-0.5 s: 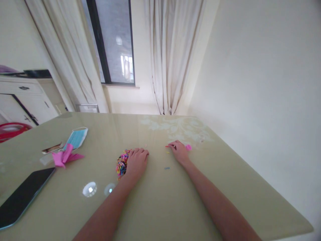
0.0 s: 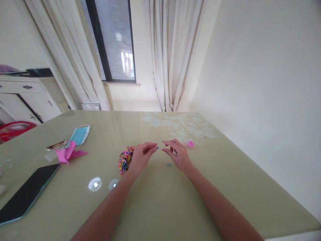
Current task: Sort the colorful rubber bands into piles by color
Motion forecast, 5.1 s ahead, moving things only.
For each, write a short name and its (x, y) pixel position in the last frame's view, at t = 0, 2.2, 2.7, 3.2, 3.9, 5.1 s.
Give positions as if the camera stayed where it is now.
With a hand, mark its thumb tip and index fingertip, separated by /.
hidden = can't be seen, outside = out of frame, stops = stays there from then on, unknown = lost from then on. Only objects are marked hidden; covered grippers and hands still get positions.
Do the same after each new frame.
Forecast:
blue rubber band: (157, 147) (177, 144) (169, 153) (167, 163) (167, 164) (169, 165)
pink rubber band: hidden hidden hidden hidden (145, 147) (173, 146)
right hand: (164, 149)/(161, 143) (178, 144)/(176, 144) (169, 151)/(169, 154) (168, 161)/(169, 164) (167, 164)/(169, 164) (175, 147)/(175, 148)

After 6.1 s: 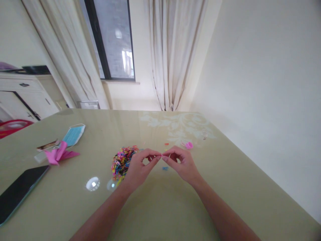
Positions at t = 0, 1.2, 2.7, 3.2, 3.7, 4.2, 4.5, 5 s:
pink rubber band: (161, 155) (179, 151) hidden hidden hidden hidden hidden (178, 152)
yellow rubber band: hidden hidden (175, 143) (175, 144) (163, 154) stops
red rubber band: hidden hidden hidden hidden (144, 147) (159, 156) (174, 145) (174, 141)
left hand: (160, 157)/(161, 157) (143, 154)/(145, 156) (147, 157)/(148, 156) (142, 156)/(142, 157) (143, 148)/(144, 151) (158, 154)/(159, 158) (141, 153)/(142, 151) (141, 154)/(141, 153)
right hand: (163, 157)/(163, 157) (181, 151)/(179, 154) (177, 145)/(176, 147) (179, 145)/(176, 148) (165, 153)/(164, 156) (161, 155)/(160, 157) (177, 148)/(173, 147) (177, 144)/(174, 144)

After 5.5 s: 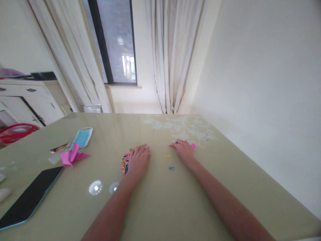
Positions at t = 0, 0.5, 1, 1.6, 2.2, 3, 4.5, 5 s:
blue rubber band: hidden hidden (163, 155) (175, 150) (172, 166) stops
black rubber band: hidden hidden hidden hidden hidden (166, 158) (179, 152) (187, 164)
left hand: (148, 154)/(149, 149) (148, 150)/(149, 150) (164, 157)/(163, 154) (148, 156)/(149, 157) (148, 151)/(149, 153) (167, 156)/(164, 156) (145, 154)/(146, 154) (147, 150)/(149, 150)
right hand: (174, 145)/(173, 148) (171, 151)/(168, 152) (166, 156)/(163, 157) (178, 149)/(177, 152) (173, 164)/(175, 166) (167, 158)/(167, 158) (182, 151)/(182, 153) (191, 164)/(190, 166)

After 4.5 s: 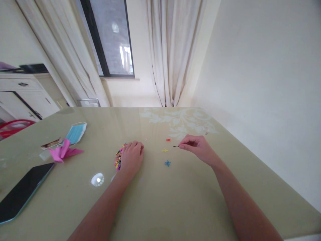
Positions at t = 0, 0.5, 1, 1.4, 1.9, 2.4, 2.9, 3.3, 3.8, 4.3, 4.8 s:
black rubber band: (176, 147) (185, 158) stops
pale pink rubber band: hidden (146, 144) (160, 151) (162, 152) (173, 143) (181, 145) (182, 145) hidden hidden hidden hidden
red rubber band: hidden hidden hidden hidden hidden hidden (149, 147) (160, 150) (163, 151) (170, 147) (173, 139)
left hand: (141, 148)/(142, 149) (143, 145)/(146, 145) (161, 151)/(160, 150) (162, 151)/(162, 151) (147, 151)/(150, 148) (146, 151)/(147, 153) (147, 148)/(148, 150) (157, 150)/(159, 151) (158, 149)/(161, 150) (143, 149)/(143, 149) (143, 147)/(146, 148)
right hand: (179, 146)/(179, 148) (189, 158)/(188, 160) (162, 154)/(164, 152) (164, 153)/(163, 154) (178, 143)/(175, 146) (183, 144)/(182, 147) (185, 144)/(182, 146) (165, 152)/(164, 146) (165, 150)/(164, 152) (173, 146)/(172, 151) (175, 138)/(175, 142)

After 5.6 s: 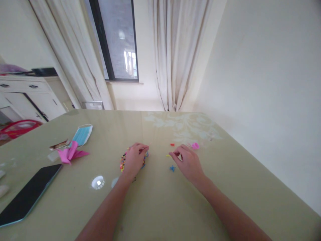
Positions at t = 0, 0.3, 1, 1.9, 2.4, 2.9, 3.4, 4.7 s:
yellow rubber band: hidden hidden (165, 157) (175, 147) (168, 154) (169, 154) hidden hidden
red rubber band: hidden hidden hidden hidden (153, 146) (164, 154) (170, 155) (173, 143)
left hand: (147, 147)/(149, 149) (147, 147)/(149, 148) (166, 155)/(166, 156) (147, 151)/(149, 151) (153, 149)/(154, 147) (165, 155)/(162, 153) (163, 153)/(163, 154) (148, 147)/(152, 147)
right hand: (170, 151)/(174, 157) (166, 156)/(170, 163) (166, 159)/(164, 159) (180, 147)/(178, 151) (170, 152)/(171, 156) (168, 156)/(165, 150) (172, 153)/(171, 155) (174, 140)/(173, 143)

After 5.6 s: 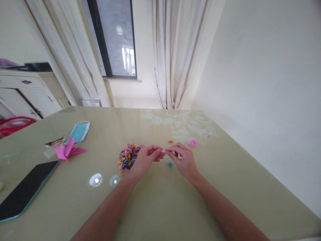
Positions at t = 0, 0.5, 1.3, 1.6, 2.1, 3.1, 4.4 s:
small bright pink object: (193, 143) (193, 143) (193, 143) (192, 143) (192, 143) (190, 136) (190, 136)
pink rubber band: (164, 151) (176, 142) (183, 147) (183, 148) (183, 148) hidden hidden
blue rubber band: hidden hidden hidden hidden (149, 146) (165, 155) (169, 164)
left hand: (163, 149)/(163, 150) (146, 151)/(147, 153) (146, 147)/(148, 147) (145, 147)/(148, 147) (148, 147)/(149, 147) (167, 155)/(164, 152) (143, 150)/(145, 151)
right hand: (167, 150)/(165, 151) (181, 143)/(178, 142) (186, 145)/(184, 150) (190, 138)/(188, 140) (191, 143)/(190, 142) (167, 157)/(163, 155) (170, 164)/(168, 167)

